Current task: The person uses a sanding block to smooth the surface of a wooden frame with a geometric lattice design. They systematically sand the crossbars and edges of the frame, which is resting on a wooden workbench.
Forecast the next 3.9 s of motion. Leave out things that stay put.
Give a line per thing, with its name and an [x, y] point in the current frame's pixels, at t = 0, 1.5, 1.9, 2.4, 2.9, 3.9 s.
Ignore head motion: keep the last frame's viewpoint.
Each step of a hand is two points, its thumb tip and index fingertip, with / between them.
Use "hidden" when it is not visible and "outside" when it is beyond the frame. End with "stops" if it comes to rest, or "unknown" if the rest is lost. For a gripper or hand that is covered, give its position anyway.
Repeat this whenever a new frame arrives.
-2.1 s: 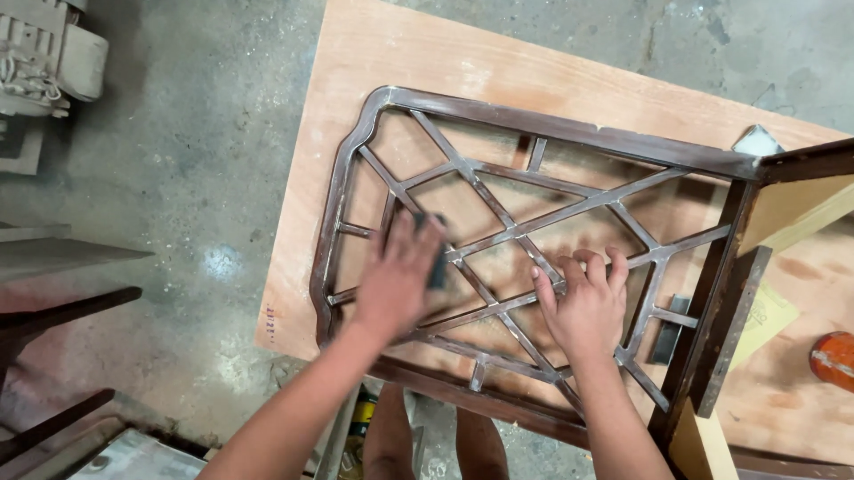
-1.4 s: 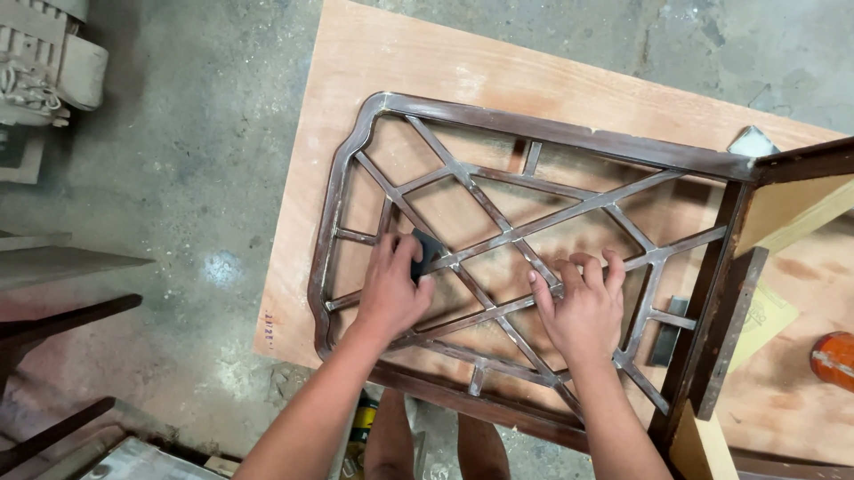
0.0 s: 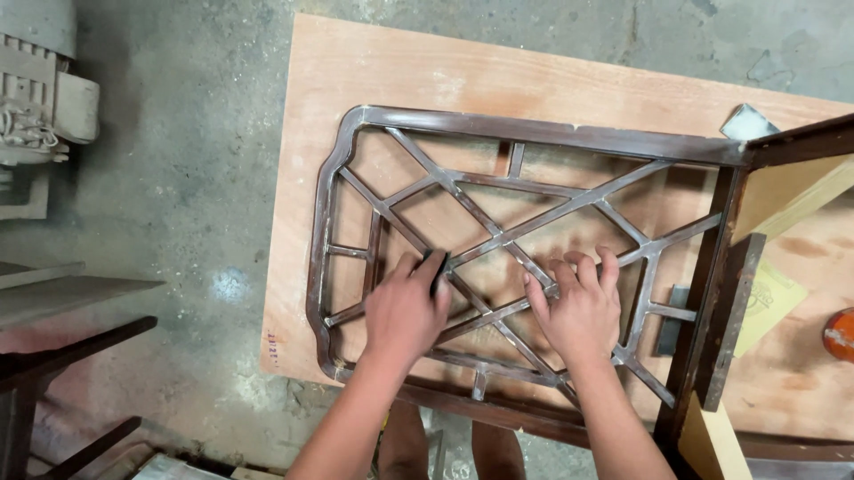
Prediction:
dark sanding block: [436, 271] [438, 261] [430, 254] [437, 272] [433, 261] [418, 258]
left hand: [443, 285]/[442, 256] [447, 275]/[444, 255] [441, 265]/[442, 239] [445, 283]/[443, 262] [443, 280]/[444, 254] [419, 287]/[432, 257]

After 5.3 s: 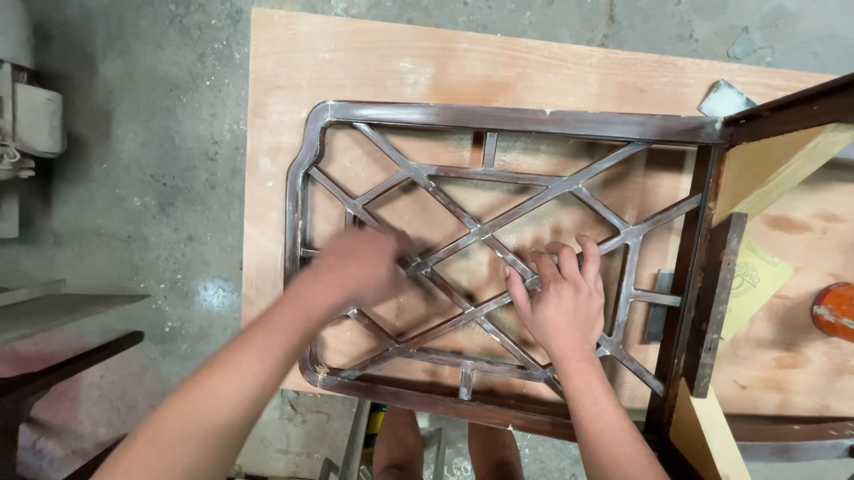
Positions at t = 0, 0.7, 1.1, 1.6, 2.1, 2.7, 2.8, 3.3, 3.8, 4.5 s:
dark sanding block: hidden [394, 251] [400, 335] [449, 229] [419, 272] [453, 264] [445, 271] [447, 259] [422, 273] [411, 278]
left hand: [405, 288]/[415, 266] [396, 300]/[418, 256] [386, 330]/[398, 318] [293, 259]/[255, 236] [282, 254]/[254, 236] stops
right hand: [510, 269]/[533, 260] [511, 272]/[532, 260] [449, 330]/[456, 296] [433, 247]/[446, 237] [419, 287]/[414, 260] [454, 281]/[442, 257] [449, 291]/[440, 261] [445, 283]/[436, 266] [426, 292]/[424, 287] [421, 306]/[434, 284]

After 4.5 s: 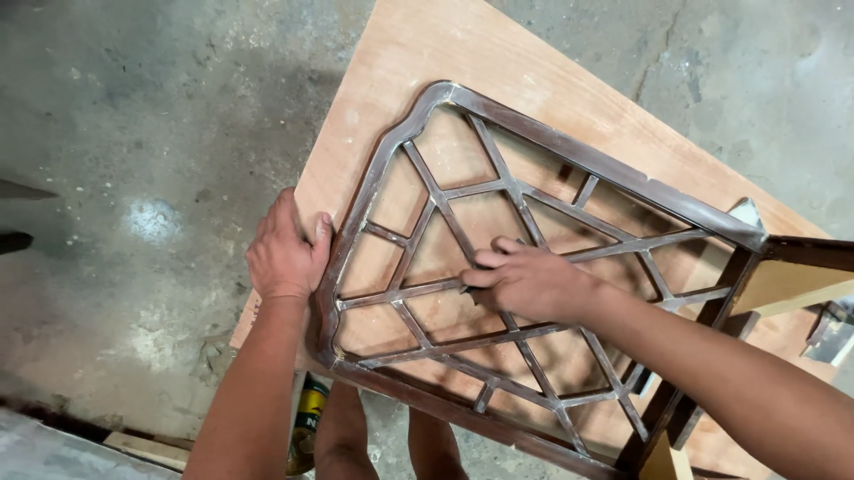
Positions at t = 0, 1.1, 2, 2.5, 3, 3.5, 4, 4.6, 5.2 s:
dark sanding block: [475, 288] hidden hidden [451, 302] [410, 311] [346, 308] [377, 287] [380, 283] [394, 293]
right hand: [482, 319]/[496, 300] [486, 297]/[493, 298] [503, 279]/[504, 280] [448, 325]/[434, 297] [410, 326]/[409, 298] [355, 314]/[345, 301] [356, 312]/[350, 306] [355, 309]/[351, 306] [355, 328]/[348, 321]

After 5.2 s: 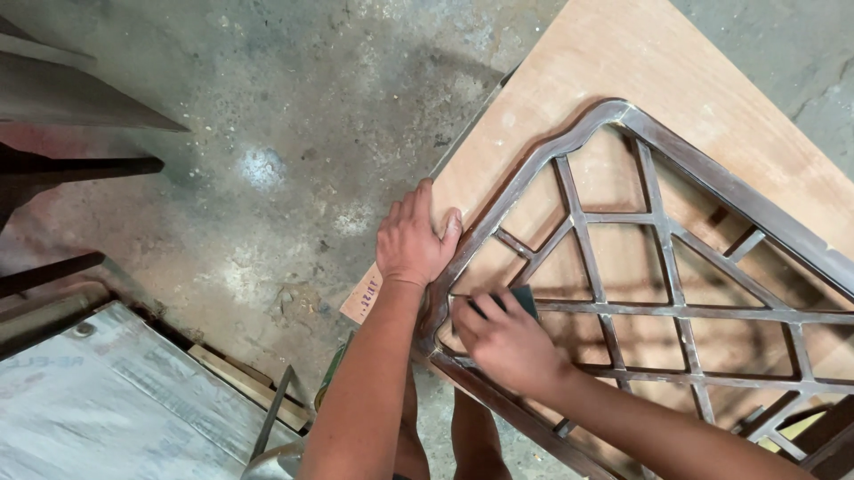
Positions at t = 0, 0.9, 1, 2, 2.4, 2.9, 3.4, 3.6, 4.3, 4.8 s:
dark sanding block: [510, 303] [469, 320] [467, 311] [480, 318] [472, 293] [471, 296] [543, 350] [541, 349] [510, 314] [497, 316]
right hand: [465, 328]/[458, 319] [450, 308]/[472, 306] [451, 300]/[472, 301] [460, 309]/[481, 306] [451, 292]/[475, 281] [451, 289]/[473, 282] [517, 358]/[557, 327] [522, 360]/[547, 356] [515, 328]/[511, 315] [504, 328]/[510, 323]

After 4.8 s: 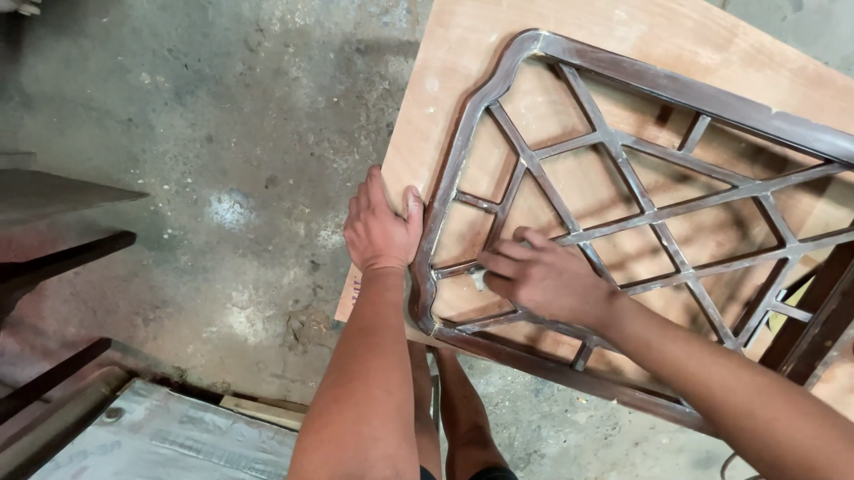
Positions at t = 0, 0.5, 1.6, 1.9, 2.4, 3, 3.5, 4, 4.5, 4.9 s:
dark sanding block: [482, 277] hidden hidden hidden [516, 326] [440, 285] [448, 259] [447, 257] [449, 251] [441, 252]
left hand: [413, 194]/[376, 169] [414, 196]/[377, 170] [414, 196]/[380, 172] [412, 194]/[377, 170] [393, 203]/[365, 174] [453, 301]/[437, 292] [459, 270]/[449, 257] [456, 273]/[445, 261] [455, 268]/[444, 259] [449, 270]/[438, 259]
right hand: [491, 286]/[496, 281] [524, 269]/[528, 270] [476, 290]/[477, 290] [497, 279]/[494, 277] [535, 307]/[525, 312] [569, 325]/[585, 318] [557, 322]/[574, 313] stops

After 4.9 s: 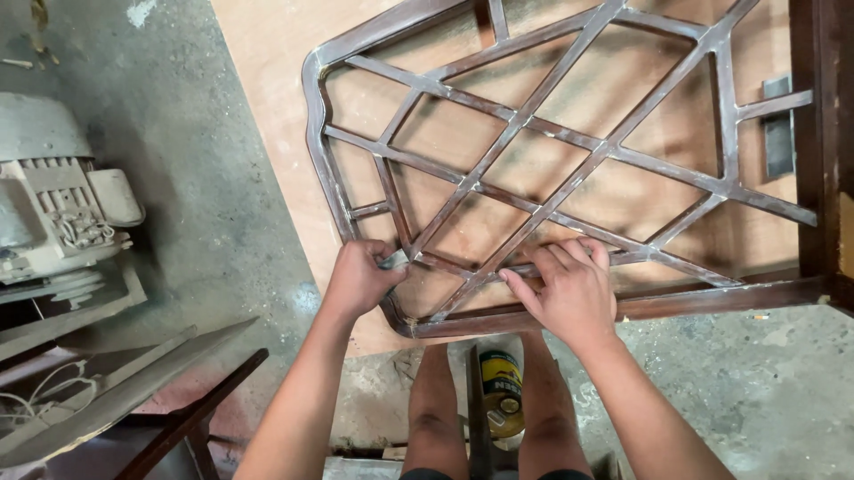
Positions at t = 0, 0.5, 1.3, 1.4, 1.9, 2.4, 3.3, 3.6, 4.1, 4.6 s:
dark sanding block: [392, 260] [388, 264] [400, 264] [406, 264] [409, 264] [412, 264] [408, 273] [425, 276] stops
left hand: [406, 272]/[396, 267] [400, 277]/[390, 269] [410, 272]/[411, 260] [415, 266]/[413, 258] [390, 279]/[389, 275] [419, 263]/[421, 257] [421, 279]/[425, 257] [427, 289]/[430, 262] [420, 291]/[426, 266] [421, 283]/[429, 260]

